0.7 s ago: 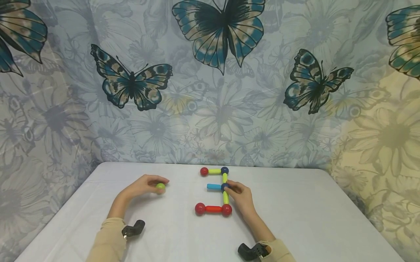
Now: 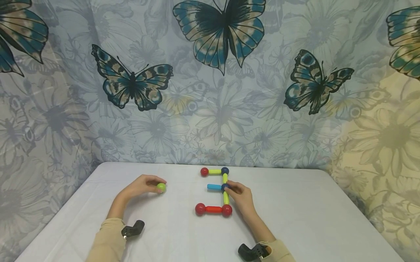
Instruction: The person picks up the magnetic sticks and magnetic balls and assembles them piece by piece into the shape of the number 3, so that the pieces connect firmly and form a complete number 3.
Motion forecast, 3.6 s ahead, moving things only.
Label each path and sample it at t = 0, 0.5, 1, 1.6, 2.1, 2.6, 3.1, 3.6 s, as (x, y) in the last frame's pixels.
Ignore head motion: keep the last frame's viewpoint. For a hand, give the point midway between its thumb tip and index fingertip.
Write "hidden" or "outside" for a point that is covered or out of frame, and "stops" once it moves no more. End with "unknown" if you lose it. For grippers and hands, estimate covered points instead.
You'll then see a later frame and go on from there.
green magnetic ball: (161, 188) (175, 185) (182, 184) (192, 185) (201, 186) stops
left hand: (169, 187) (182, 185) (189, 184) (200, 184) (209, 185) stops

